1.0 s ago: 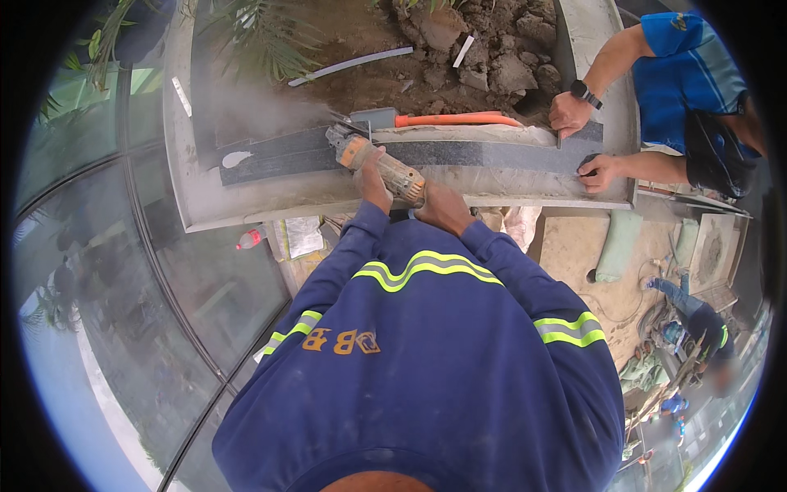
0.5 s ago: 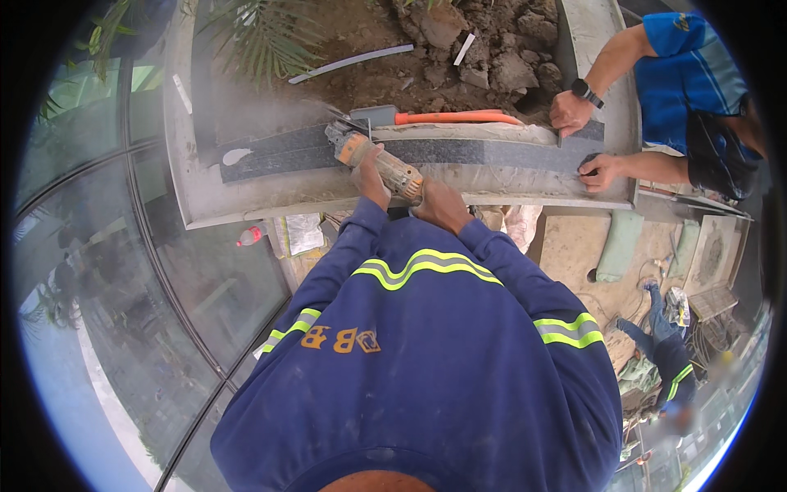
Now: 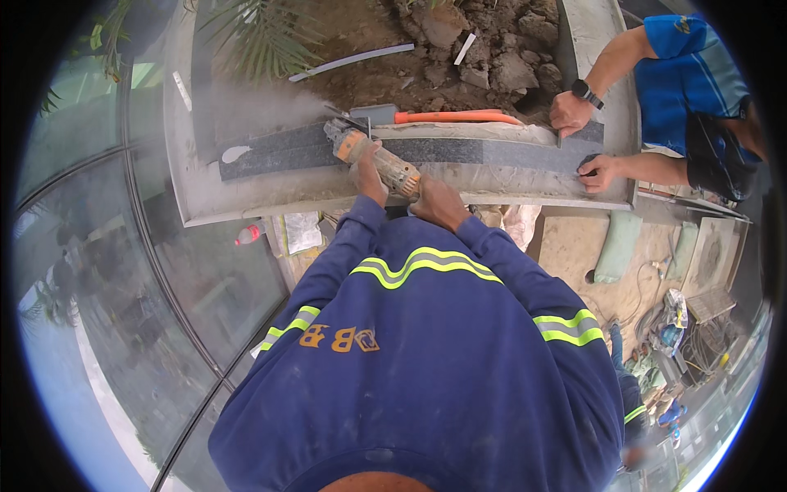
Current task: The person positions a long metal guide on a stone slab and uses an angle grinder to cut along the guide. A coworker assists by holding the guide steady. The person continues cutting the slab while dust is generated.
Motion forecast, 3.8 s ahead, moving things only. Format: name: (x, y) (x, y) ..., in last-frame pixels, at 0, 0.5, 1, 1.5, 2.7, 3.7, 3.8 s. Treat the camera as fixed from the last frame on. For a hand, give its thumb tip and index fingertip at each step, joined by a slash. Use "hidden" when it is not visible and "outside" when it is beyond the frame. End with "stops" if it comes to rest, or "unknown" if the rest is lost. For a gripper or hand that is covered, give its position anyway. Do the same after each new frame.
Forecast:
orange angle grinder: (373, 159) (373, 157) (374, 158) (374, 157) (375, 160) (340, 182) (339, 183)
left hand: (373, 142)/(375, 143) (374, 142)/(374, 142) (376, 145)/(375, 143) (375, 145)/(378, 142) (376, 146)/(376, 142) (330, 185)/(341, 168) (329, 187)/(341, 168)
right hand: (419, 200)/(425, 186) (415, 203)/(425, 186) (419, 202)/(425, 189) (416, 205)/(426, 189) (416, 206)/(427, 191) (413, 229)/(414, 221) (414, 228)/(413, 219)

